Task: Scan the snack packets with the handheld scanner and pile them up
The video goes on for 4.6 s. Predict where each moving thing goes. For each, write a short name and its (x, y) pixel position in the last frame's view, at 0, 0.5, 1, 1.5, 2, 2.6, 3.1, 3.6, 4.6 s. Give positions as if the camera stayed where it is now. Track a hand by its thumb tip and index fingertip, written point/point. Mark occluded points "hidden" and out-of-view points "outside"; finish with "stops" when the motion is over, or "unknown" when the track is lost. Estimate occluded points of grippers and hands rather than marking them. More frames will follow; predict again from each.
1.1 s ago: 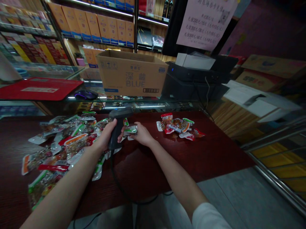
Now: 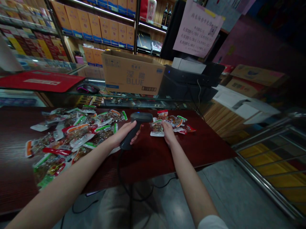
black handheld barcode scanner: (136, 125) (139, 129) (122, 116) (105, 118) (114, 121) (122, 120) (129, 123) (127, 122) (104, 116)
green-edged snack packet: (157, 128) (157, 129) (176, 116) (173, 120) (173, 120) (173, 120) (173, 120) hidden hidden
green-edged snack packet: (119, 116) (119, 116) (119, 116) (119, 116) (129, 120) (146, 115) (152, 115) (161, 112) hidden
left hand: (138, 121)/(143, 126) (143, 125)/(143, 133) (130, 117)/(127, 119) (112, 116)/(112, 117) (120, 120)/(119, 121) (129, 119)/(127, 122) (136, 122)/(135, 128) (133, 120)/(133, 125) (112, 111)/(112, 115)
right hand: (162, 120)/(159, 124) (161, 120)/(159, 124) (184, 114)/(182, 114) (182, 116)/(187, 111) (137, 121)/(139, 113) (148, 120)/(151, 119) (148, 120)/(151, 116) (161, 115)/(166, 115) (127, 122)/(132, 114)

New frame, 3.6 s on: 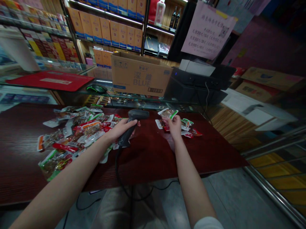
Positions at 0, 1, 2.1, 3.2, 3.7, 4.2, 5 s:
black handheld barcode scanner: (132, 122) (111, 115) (123, 118) (136, 126) (112, 119) (124, 123) (120, 120)
orange-edged snack packet: hidden (129, 122) (153, 122) hidden (183, 122) hidden hidden
left hand: (139, 120)/(138, 125) (119, 111)/(119, 115) (129, 116)/(129, 120) (143, 125)/(139, 129) (119, 118)/(116, 119) (129, 122)/(129, 123) (129, 118)/(125, 120)
right hand: (167, 117)/(172, 117) (132, 122)/(138, 115) (152, 125)/(155, 121) unknown

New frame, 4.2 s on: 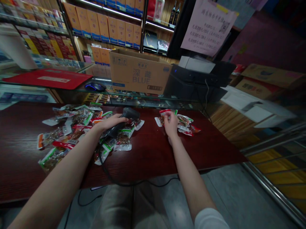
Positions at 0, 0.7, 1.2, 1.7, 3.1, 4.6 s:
black handheld barcode scanner: (124, 120) (119, 118) (128, 119) (134, 122) (127, 117) (132, 119)
green-edged snack packet: (137, 124) (140, 124) (158, 114) (157, 117) hidden hidden
red snack packet: hidden hidden hidden hidden (139, 123) (155, 119)
left hand: (129, 120)/(129, 121) (129, 116)/(125, 117) (136, 119)/(131, 122) (141, 122)/(136, 126) (132, 113)/(134, 119) (139, 118)/(138, 123)
right hand: (167, 117)/(166, 113) (147, 126)/(147, 124) (163, 115)/(165, 113) (162, 117)/(163, 114) (153, 119)/(152, 118) (163, 113)/(164, 113)

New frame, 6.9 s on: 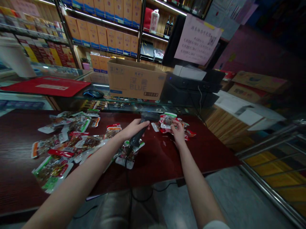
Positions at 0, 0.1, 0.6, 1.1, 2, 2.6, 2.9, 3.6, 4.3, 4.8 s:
black handheld barcode scanner: (144, 124) (145, 125) (142, 127) (128, 123) (117, 119) (148, 128) (152, 129) (143, 128) (131, 120) (104, 125)
green-edged snack packet: (168, 121) (167, 122) (164, 122) (177, 126) (175, 123) hidden hidden hidden hidden hidden
green-edged snack packet: (134, 142) (134, 142) (134, 142) (134, 142) (157, 132) (171, 126) (171, 126) (174, 126) (180, 126) (179, 124)
left hand: (150, 122)/(148, 128) (151, 123)/(149, 130) (149, 124)/(147, 130) (135, 119)/(134, 125) (120, 111)/(126, 117) (155, 124)/(153, 130) (160, 125)/(156, 133) (146, 123)/(149, 129) (137, 114)/(135, 122) (109, 115)/(109, 127)
right hand: (170, 125)/(173, 122) (169, 125)/(172, 122) (168, 127)/(169, 122) (182, 125)/(183, 124) unknown

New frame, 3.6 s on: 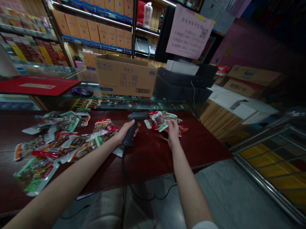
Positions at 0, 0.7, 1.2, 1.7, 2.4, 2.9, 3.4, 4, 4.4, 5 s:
black handheld barcode scanner: (133, 125) (119, 117) (92, 124) (102, 122) (135, 121) (136, 123) (114, 117) (116, 124) (114, 122) (119, 123)
green-edged snack packet: (165, 122) (172, 122) (169, 120) (169, 120) hidden hidden hidden hidden hidden hidden
green-edged snack packet: (120, 149) (120, 149) (120, 149) (133, 135) (153, 116) (149, 117) (154, 119) (143, 126) stops
green-edged snack packet: hidden hidden hidden hidden hidden hidden (117, 132) (117, 132) (120, 136) (140, 120)
left hand: (135, 120)/(140, 126) (125, 111)/(125, 119) (98, 113)/(99, 126) (107, 110)/(108, 123) (138, 117)/(140, 124) (139, 118)/(141, 126) (121, 117)/(119, 117) (122, 122)/(121, 124) (119, 119)/(120, 120) (124, 122)/(124, 123)
right hand: (168, 120)/(169, 121) (175, 123)/(179, 118) (142, 129)/(142, 123) unknown

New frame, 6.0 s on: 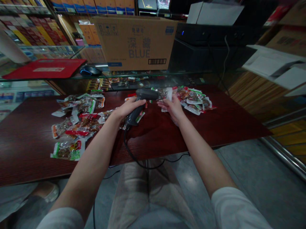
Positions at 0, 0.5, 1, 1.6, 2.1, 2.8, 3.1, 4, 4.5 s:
black handheld barcode scanner: (141, 102) (140, 103) (132, 100) (132, 101) (129, 100) (134, 98) (140, 100) (128, 101) (132, 99)
green-edged snack packet: (162, 95) (183, 90) (188, 93) (193, 97) hidden hidden hidden hidden hidden
red snack packet: (141, 102) (141, 102) (141, 102) (141, 102) (141, 102) (165, 91) (162, 94) (189, 93) (189, 93)
left hand: (148, 101)/(146, 107) (149, 101)/(146, 106) (139, 94)/(136, 102) (137, 98)/(136, 102) (133, 92)/(133, 97) (141, 93)/(142, 99) (146, 94)/(147, 102) (135, 91)/(134, 100) (137, 89)/(139, 97)
right hand: (162, 99)/(167, 96) (185, 92)/(192, 85) unknown

